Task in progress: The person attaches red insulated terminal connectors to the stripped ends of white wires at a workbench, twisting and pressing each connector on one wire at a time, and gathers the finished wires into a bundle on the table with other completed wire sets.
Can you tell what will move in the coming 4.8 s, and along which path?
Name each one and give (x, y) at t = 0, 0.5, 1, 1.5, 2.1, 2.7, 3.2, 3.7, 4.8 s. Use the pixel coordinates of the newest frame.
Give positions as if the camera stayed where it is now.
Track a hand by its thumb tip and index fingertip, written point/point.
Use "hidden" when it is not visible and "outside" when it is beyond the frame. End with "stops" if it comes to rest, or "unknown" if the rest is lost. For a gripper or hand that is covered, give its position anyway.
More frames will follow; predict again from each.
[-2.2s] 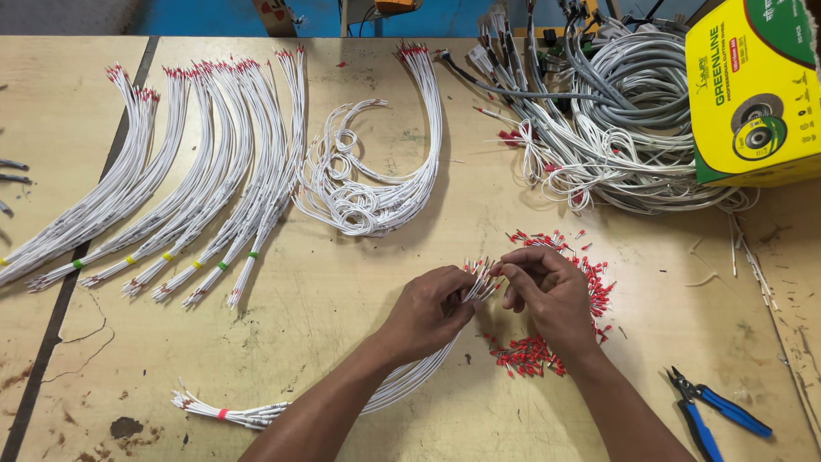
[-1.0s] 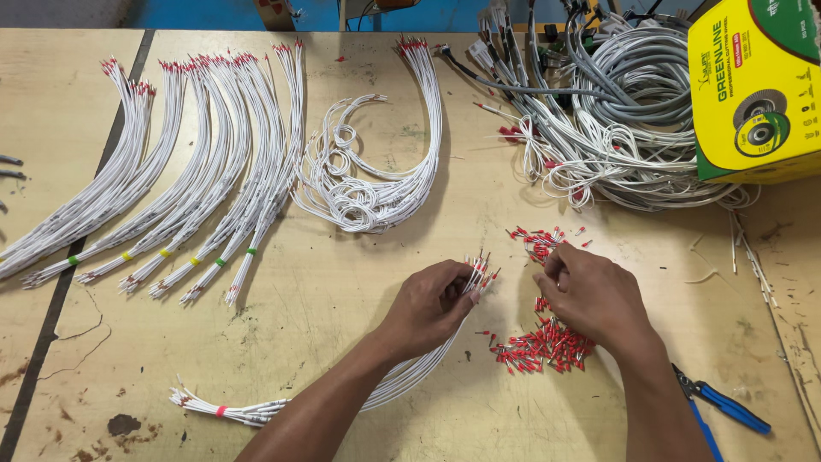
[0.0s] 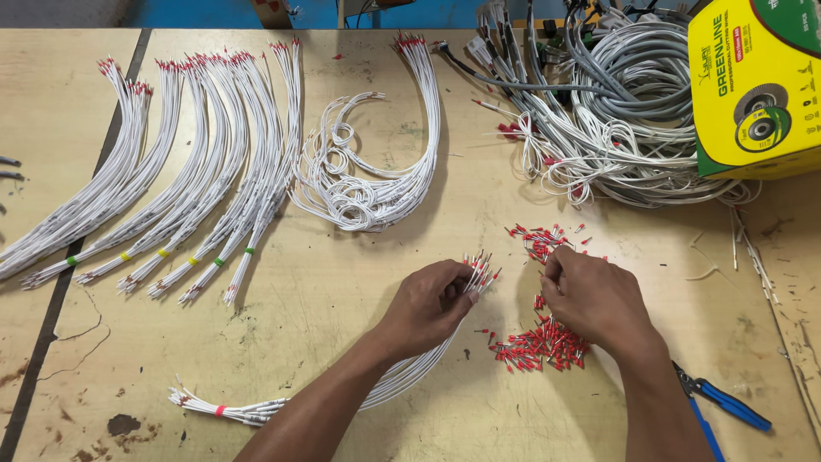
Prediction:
right hand: (544, 285)/(554, 282) (535, 275)/(542, 269) (515, 277)/(509, 257) (508, 269)/(506, 262) (506, 266)/(505, 259) (511, 262)/(510, 255) (512, 263)/(510, 255) (520, 260)/(512, 251) (542, 286)/(551, 283)

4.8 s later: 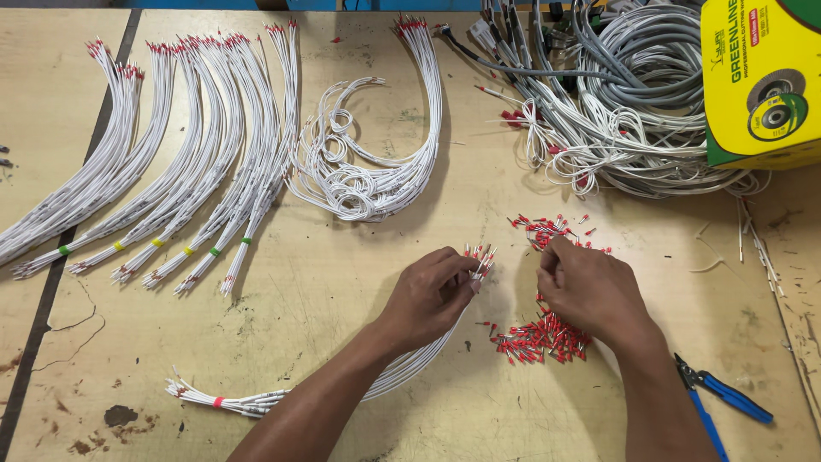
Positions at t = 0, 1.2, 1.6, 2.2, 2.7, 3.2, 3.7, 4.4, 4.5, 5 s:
right hand: (543, 277)/(552, 275) (517, 253)/(509, 246) (518, 252)/(507, 244) (514, 256)/(502, 245) (512, 260)/(499, 249) (506, 260)/(498, 250) (501, 263)/(494, 253) (506, 260)/(506, 242) (515, 255)/(516, 242) (447, 447)/(450, 440)

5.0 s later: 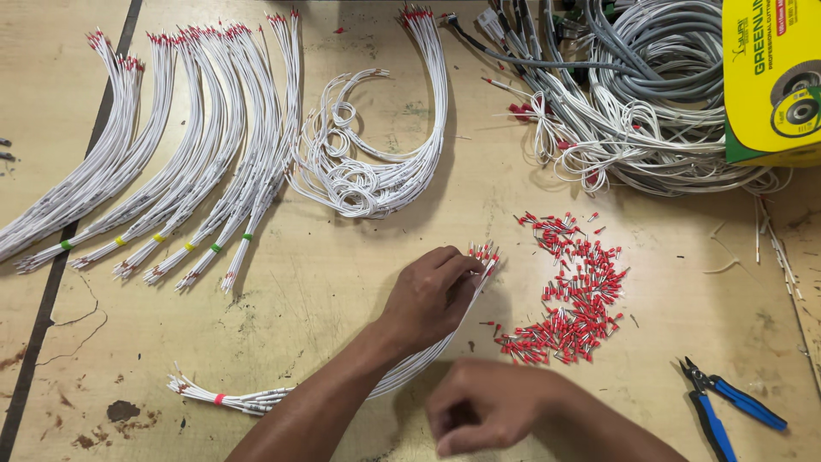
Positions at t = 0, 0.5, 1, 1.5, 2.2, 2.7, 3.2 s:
white wire bundle with red tape band: (403, 368) (404, 364) (401, 373) (424, 323) (376, 360) (371, 343) (371, 345)
left hand: (474, 281)/(477, 271) (474, 319)/(443, 294) (445, 312)/(437, 306) (435, 295)/(431, 294) (431, 282)/(420, 277) (436, 264)/(426, 271) (441, 273)/(436, 280)
right hand: (449, 446)/(453, 439) (425, 439)/(432, 428) (425, 433)/(430, 425) (427, 390)/(422, 385) (434, 398)/(418, 395) (419, 403)/(427, 393) (413, 374)/(419, 366)

